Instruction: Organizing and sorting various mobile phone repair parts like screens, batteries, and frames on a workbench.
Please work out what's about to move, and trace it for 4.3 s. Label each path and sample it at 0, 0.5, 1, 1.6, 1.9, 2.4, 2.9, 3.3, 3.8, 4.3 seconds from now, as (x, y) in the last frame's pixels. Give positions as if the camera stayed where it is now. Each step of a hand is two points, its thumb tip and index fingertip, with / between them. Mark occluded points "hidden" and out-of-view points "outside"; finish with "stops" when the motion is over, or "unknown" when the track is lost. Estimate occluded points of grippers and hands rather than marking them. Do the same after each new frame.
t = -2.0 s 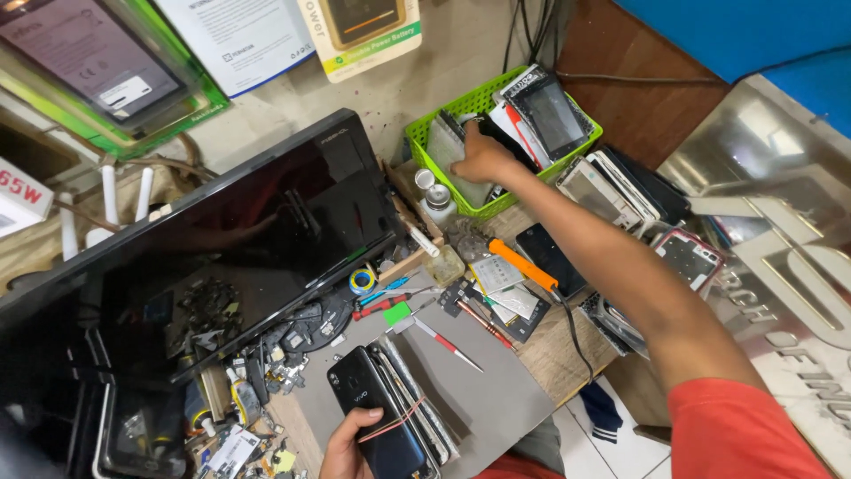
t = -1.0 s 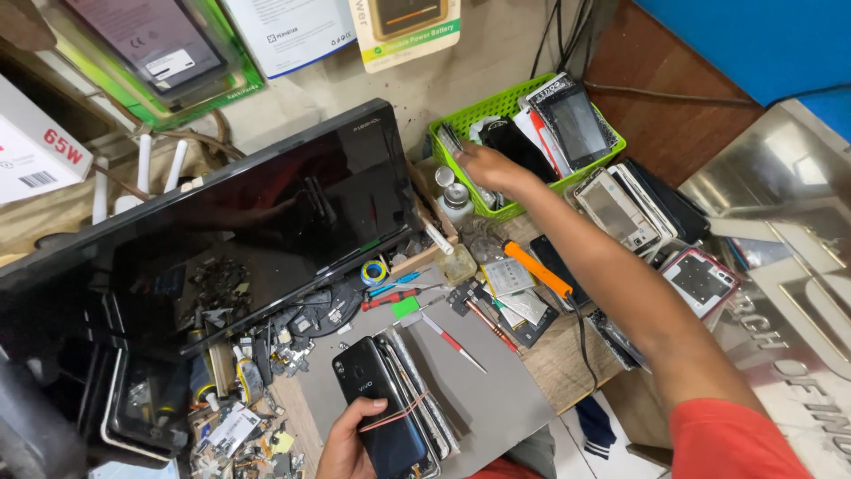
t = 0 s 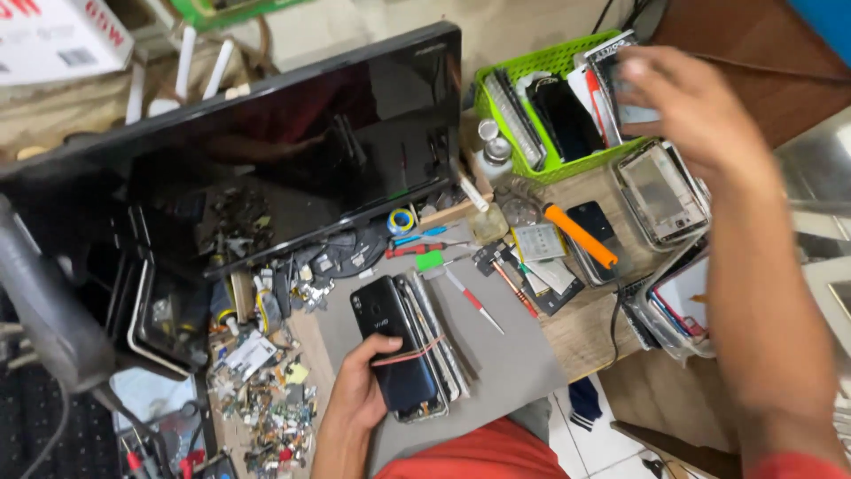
stack of phone parts with black Vivo cover: (407, 346) (401, 353) (357, 380) (380, 352) (395, 355) (387, 400) (378, 404) (383, 410) (379, 398) (350, 384)
red rubber band: (410, 354) (404, 360) (357, 380) (381, 360) (406, 358) (391, 405) (386, 412) (385, 437) (391, 421) (398, 458)
left hand: (399, 340)/(416, 324) (369, 331)/(412, 302) (303, 364)/(394, 291) (313, 324)/(369, 305) (366, 365)/(392, 329) (397, 406)/(415, 384) (397, 420)/(404, 384) (384, 405)/(407, 389) (394, 392)/(400, 383) (347, 366)/(366, 360)
right hand: (631, 67)/(618, 55) (553, 370)/(531, 327) (438, 396)/(424, 375) (402, 392)/(406, 320) (432, 383)/(420, 327) (411, 418)/(400, 405) (419, 409)/(420, 411) (397, 443)/(403, 436) (410, 426)/(409, 420) outside

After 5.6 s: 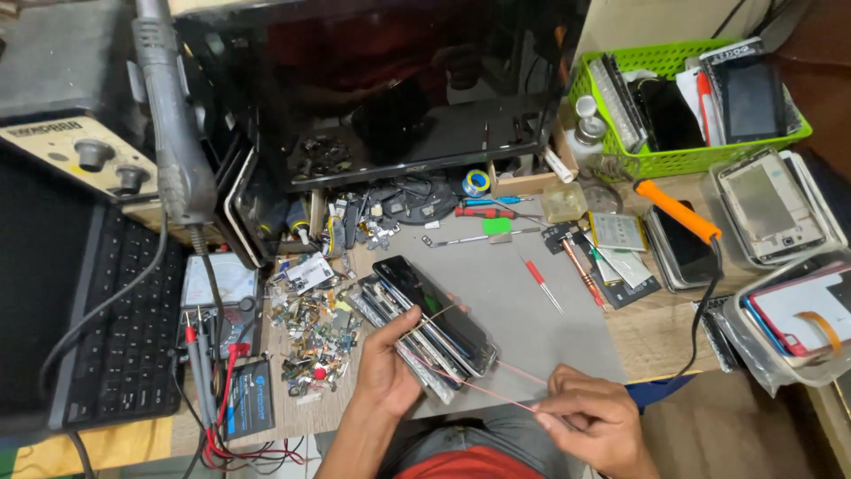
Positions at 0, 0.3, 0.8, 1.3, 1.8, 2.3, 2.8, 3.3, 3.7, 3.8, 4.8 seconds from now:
stack of phone parts with black Vivo cover: (423, 326) (428, 325) (424, 323) (427, 323) (417, 312) (431, 329) (450, 336) (438, 325) (430, 312) (417, 304) (440, 333)
red rubber band: (489, 383) (501, 376) (493, 401) (475, 381) (501, 379) hidden hidden hidden (455, 372) (455, 372) hidden
yellow rubber band: (439, 313) (439, 306) (435, 310) (428, 316) (431, 291) (441, 323) (451, 340) (462, 335) hidden hidden hidden
left hand: (421, 314)/(439, 302) (425, 304)/(444, 298) (425, 305)/(432, 309) (424, 302)/(444, 296) (411, 295)/(428, 290) (409, 327)/(463, 303) (458, 343)/(463, 309) (446, 314)/(459, 296) (419, 292)/(445, 283) (407, 287)/(433, 276) (445, 326)/(451, 311)
right hand: (535, 416)/(534, 410) (542, 413)/(540, 406) (504, 417)/(504, 416) (474, 392)/(468, 384) (506, 413)/(504, 413) (541, 350)/(549, 342) (460, 335)/(460, 335) (488, 340)/(491, 334) (493, 390)/(506, 393) (515, 373)/(523, 378) (477, 350)/(478, 304)

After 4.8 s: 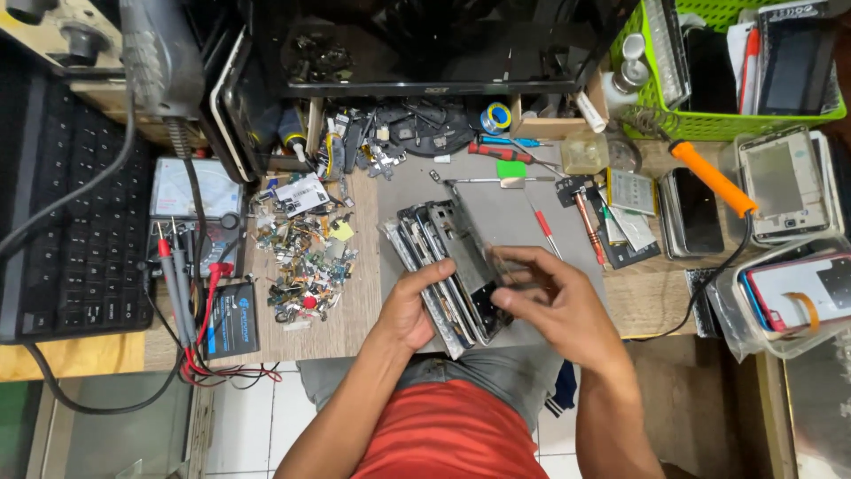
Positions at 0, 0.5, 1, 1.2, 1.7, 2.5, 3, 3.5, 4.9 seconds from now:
stack of phone parts with black Vivo cover: (452, 273) (460, 262) (467, 264) (475, 260) (482, 262) (465, 264) (462, 274) (477, 265) (466, 263)
left hand: (456, 266)/(461, 251) (447, 259)/(450, 250) (475, 258)/(469, 234) (485, 255)/(473, 230) (499, 250)/(474, 224) (495, 259)/(474, 231) (485, 298)/(477, 247) (466, 290)/(464, 241) (492, 275)/(479, 234)
right hand: (495, 295)/(497, 248) (534, 281)/(522, 253) (531, 292)/(518, 258) (542, 289)/(523, 257) (543, 292)/(525, 258) (504, 330)/(512, 263) (509, 345)/(517, 272) (554, 322)/(536, 267) (515, 307)/(516, 258)

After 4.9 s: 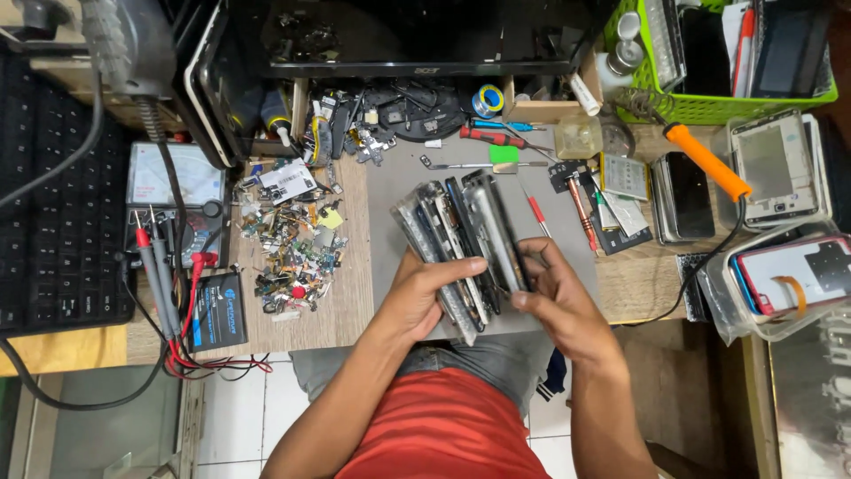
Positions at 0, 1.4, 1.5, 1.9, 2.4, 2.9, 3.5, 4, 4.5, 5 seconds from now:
left hand: (489, 265)/(475, 223) (447, 275)/(458, 241) (448, 274)/(461, 240) (437, 276)/(451, 249) (424, 273)/(439, 249) (424, 276)/(440, 250) (431, 277)/(447, 247) (425, 281)/(439, 252) (459, 275)/(467, 237) (457, 261)/(460, 235)
right hand: (512, 297)/(512, 247) (530, 304)/(538, 248) (532, 303)/(539, 247) (535, 301)/(540, 245) (539, 301)/(540, 241) (539, 300)/(540, 241) (538, 304)/(539, 244) (539, 302)/(539, 242) (509, 308)/(529, 250) (498, 296)/(524, 248)

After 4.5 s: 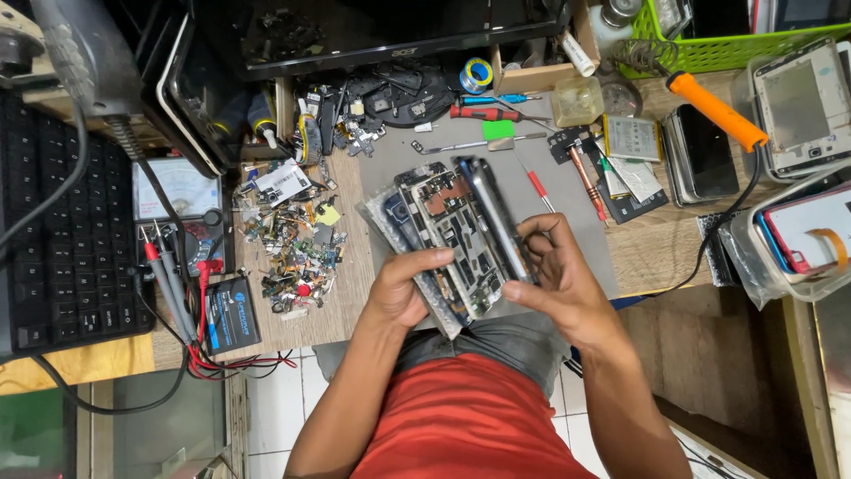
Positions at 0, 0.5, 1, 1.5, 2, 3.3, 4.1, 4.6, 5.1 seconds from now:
stack of phone parts with black Vivo cover: (448, 245) (451, 244) (456, 240) (453, 240) (452, 243) (458, 245) (458, 235) stops
left hand: (455, 262)/(462, 222) (450, 248)/(454, 221) (430, 263)/(441, 234) (432, 265)/(444, 232) (456, 257)/(455, 240) (454, 216)/(471, 207) (415, 245)/(438, 218) (463, 244)/(465, 208) (439, 250)/(461, 213)
right hand: (500, 292)/(520, 231) (491, 281)/(517, 229) (510, 271)/(524, 223) (501, 274)/(523, 224) (462, 283)/(505, 222) (478, 295)/(504, 223) (498, 262)/(520, 208) (476, 293)/(512, 213) (489, 275)/(518, 209)

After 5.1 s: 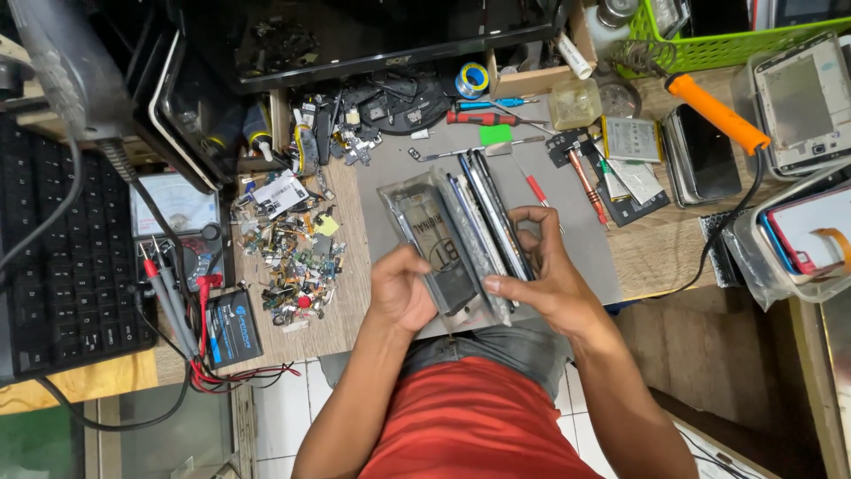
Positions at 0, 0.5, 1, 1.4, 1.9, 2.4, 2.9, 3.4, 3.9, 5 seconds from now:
stack of phone parts with black Vivo cover: (459, 239) (460, 237) (461, 239) (439, 240) (428, 234) (470, 233) (461, 238) (470, 247) (488, 248) (441, 221)
left hand: (436, 261)/(457, 223) (436, 252)/(454, 217) (383, 214)/(443, 201) (432, 230)/(448, 213) (431, 247)/(432, 203) (438, 272)/(386, 196) (436, 279)/(401, 187) (442, 293)/(424, 224) (466, 286)/(471, 228) (455, 266)/(413, 218)
right hand: (486, 285)/(514, 217) (487, 289)/(518, 208) (498, 283)/(523, 212) (443, 323)/(472, 216) (491, 253)/(483, 211) (504, 261)/(552, 157) (497, 274)/(529, 177) (497, 284)/(521, 203) (543, 264)/(540, 200) (510, 230)/(531, 173)

